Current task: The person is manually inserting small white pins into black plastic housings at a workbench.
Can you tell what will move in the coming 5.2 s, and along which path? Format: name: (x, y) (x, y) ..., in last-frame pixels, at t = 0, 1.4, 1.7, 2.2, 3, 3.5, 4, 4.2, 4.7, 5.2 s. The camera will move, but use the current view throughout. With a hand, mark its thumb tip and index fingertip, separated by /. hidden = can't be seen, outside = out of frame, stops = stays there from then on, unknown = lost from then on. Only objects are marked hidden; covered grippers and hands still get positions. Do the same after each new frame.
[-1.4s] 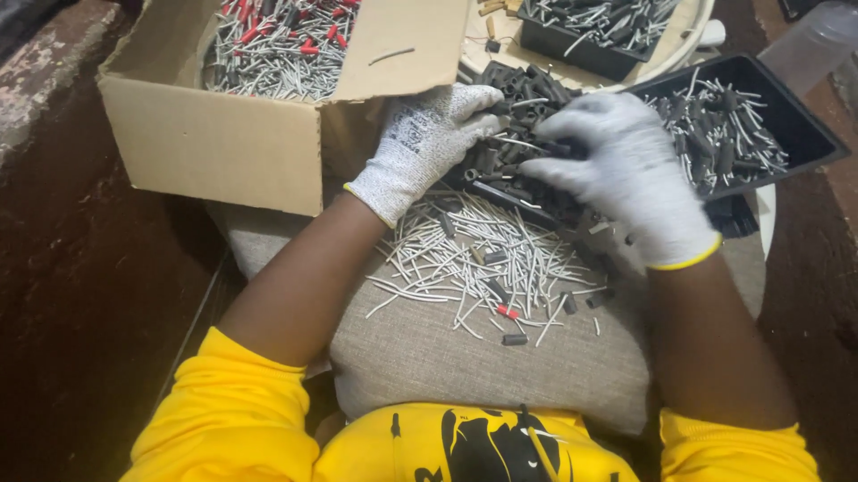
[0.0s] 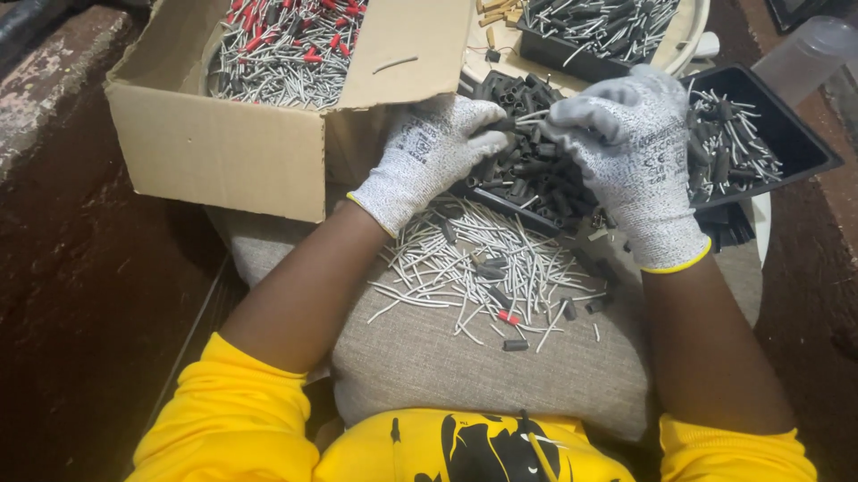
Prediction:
black plastic housing: (505, 123) (489, 108) (493, 116) (494, 116) (498, 123) (502, 124) (508, 126) (506, 121) stops
thin white pin: (532, 116) (517, 105) (522, 113) (522, 113) (524, 120) (528, 120) (535, 125) (534, 121) (529, 122) (523, 117)
left hand: (506, 137)/(504, 121) (485, 122)/(482, 103) (491, 126)/(488, 110) (492, 128)/(489, 110) (492, 132)/(485, 120) (497, 137)/(493, 124) (500, 138)/(499, 120) (500, 132)/(496, 111) stops
right hand: (548, 115)/(556, 128) (505, 237)/(495, 241) (482, 243)/(486, 232) (485, 228)/(494, 232) (555, 126)/(549, 126) (569, 126)/(550, 129) (548, 136)/(559, 98) (562, 131)/(573, 108) (554, 131)/(553, 120) (566, 137)/(544, 117)

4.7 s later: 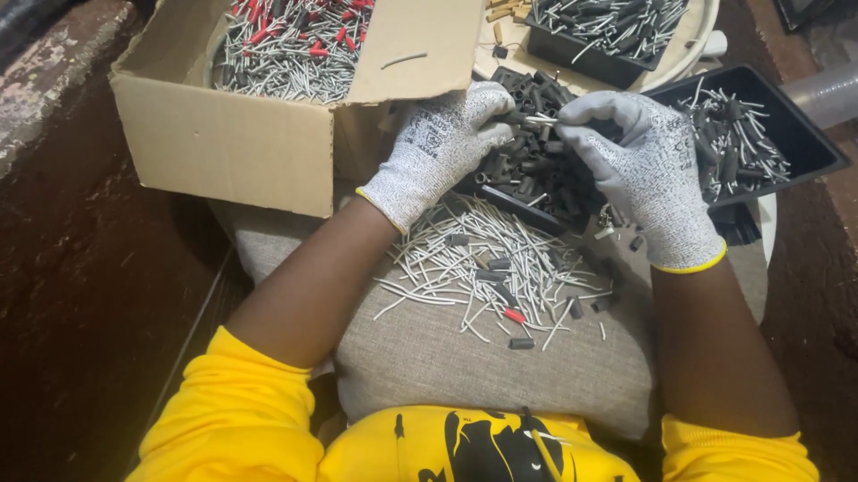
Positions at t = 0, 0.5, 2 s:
black plastic housing: (513, 118) (516, 113) (576, 117)
left hand: (508, 127)/(507, 107) (506, 122)/(508, 108) (541, 154)/(529, 61)
right hand: (565, 128)/(565, 116) (577, 133)/(555, 113) (591, 122)/(603, 105)

